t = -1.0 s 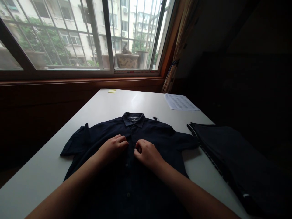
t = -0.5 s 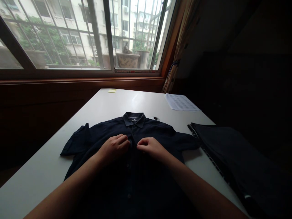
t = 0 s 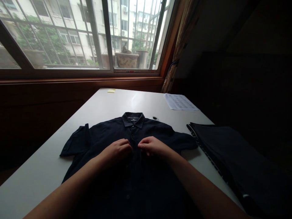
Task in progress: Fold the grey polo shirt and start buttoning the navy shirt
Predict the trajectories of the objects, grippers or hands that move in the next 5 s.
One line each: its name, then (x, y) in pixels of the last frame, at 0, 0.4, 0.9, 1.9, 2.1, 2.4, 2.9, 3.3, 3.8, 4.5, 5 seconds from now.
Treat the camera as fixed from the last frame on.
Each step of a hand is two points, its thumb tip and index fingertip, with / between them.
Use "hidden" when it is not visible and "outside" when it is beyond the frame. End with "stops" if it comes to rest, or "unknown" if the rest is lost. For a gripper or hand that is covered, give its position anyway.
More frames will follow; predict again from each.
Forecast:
left hand: (130, 151)/(132, 152) (130, 151)/(133, 149) (131, 152)/(132, 152) (130, 151)/(131, 152) (130, 150)/(130, 152) (130, 149)/(131, 150) (132, 149)/(130, 150) (131, 150)/(130, 150) (130, 150)/(133, 148) (128, 148)/(130, 146) (130, 148)/(128, 148)
right hand: (138, 147)/(139, 149) (139, 148)/(138, 149) (138, 149)/(137, 150) (138, 150)/(137, 150) (137, 149)/(138, 150) (136, 146)/(138, 148) (135, 146)/(136, 149) (136, 144)/(136, 149) (134, 148)/(134, 149) (135, 147)/(136, 148) (129, 158)/(134, 152)

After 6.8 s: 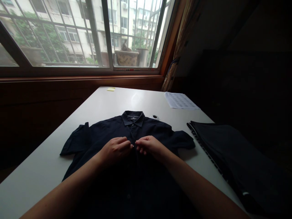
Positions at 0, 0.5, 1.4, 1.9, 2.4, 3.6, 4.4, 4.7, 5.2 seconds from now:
right hand: (135, 143)/(136, 147) (134, 146)/(134, 147) stops

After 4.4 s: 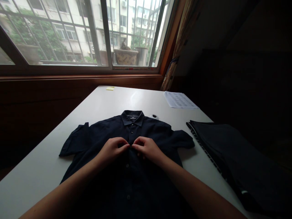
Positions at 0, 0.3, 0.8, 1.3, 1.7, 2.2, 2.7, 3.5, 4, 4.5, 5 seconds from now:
navy short-sleeved button-up shirt: (129, 165) (129, 166) (129, 166) (129, 165) (129, 165) (129, 166) (128, 166) (129, 165) (129, 166) (129, 164) (129, 159)
left hand: (130, 145)/(129, 147) (130, 145)/(129, 147) (130, 146)/(129, 148) (130, 145)/(129, 148) (126, 145)/(126, 141) (125, 146)/(127, 135) (125, 146)/(127, 135) (125, 146)/(127, 135) (123, 143)/(125, 137) (123, 140)/(125, 131) (123, 133)/(125, 125)
right hand: (132, 146)/(133, 147) (132, 146)/(133, 147) (133, 147)/(133, 147) (132, 146)/(133, 147) (132, 149)/(130, 145) (135, 153)/(130, 149) (135, 152)/(130, 150) (135, 150)/(131, 149) (140, 140)/(137, 136) (139, 136)/(138, 130) (139, 128)/(138, 123)

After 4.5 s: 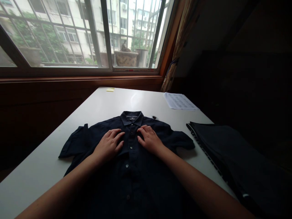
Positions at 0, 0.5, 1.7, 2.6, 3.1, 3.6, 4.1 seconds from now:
left hand: (123, 141)/(125, 133) (123, 134)/(125, 126) (120, 130)/(123, 130) (127, 161)/(129, 161) (127, 162)/(125, 164) (132, 162)/(127, 166) (132, 162)/(128, 166)
right hand: (139, 137)/(137, 132) (139, 129)/(138, 124) (136, 163)/(136, 165) (142, 161)/(142, 159) (135, 166)/(137, 164) (139, 162)/(138, 162) (137, 164)/(137, 162)

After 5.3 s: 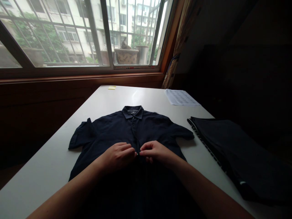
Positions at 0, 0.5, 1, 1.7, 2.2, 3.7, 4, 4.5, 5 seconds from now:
left hand: (135, 155)/(131, 158) (135, 155)/(131, 158) (135, 155)/(131, 158) (134, 157)/(135, 157) (133, 157)/(134, 157) (131, 156)/(137, 154) (129, 158)/(133, 158) (127, 160)/(134, 161) (122, 157)/(129, 159)
right hand: (140, 155)/(140, 154) (141, 153)/(139, 155) (140, 154)/(138, 153) (139, 156)/(140, 156) (139, 156)/(139, 157) (139, 153)/(139, 153) (139, 151)/(140, 150) (138, 157)/(137, 157) (138, 161)/(133, 158)

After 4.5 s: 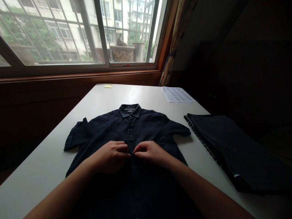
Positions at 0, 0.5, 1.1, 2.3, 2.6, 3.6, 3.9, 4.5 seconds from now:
navy short-sleeved button-up shirt: (131, 158) (129, 157) (129, 157) (131, 156) (132, 149) (131, 145) (132, 146) (135, 145)
left hand: (124, 158)/(131, 160) (119, 156)/(126, 158) (119, 151)/(122, 152) (98, 148)/(101, 139) (100, 139)/(103, 130) (112, 126)/(114, 122) (127, 133)/(128, 134) (131, 147)/(134, 146)
right hand: (136, 155)/(134, 155) (135, 159)/(130, 157) (135, 162)/(130, 159) (164, 142)/(161, 135) (163, 134)/(160, 126) (133, 149)/(137, 144) (135, 151)/(138, 147) (142, 146)/(140, 148)

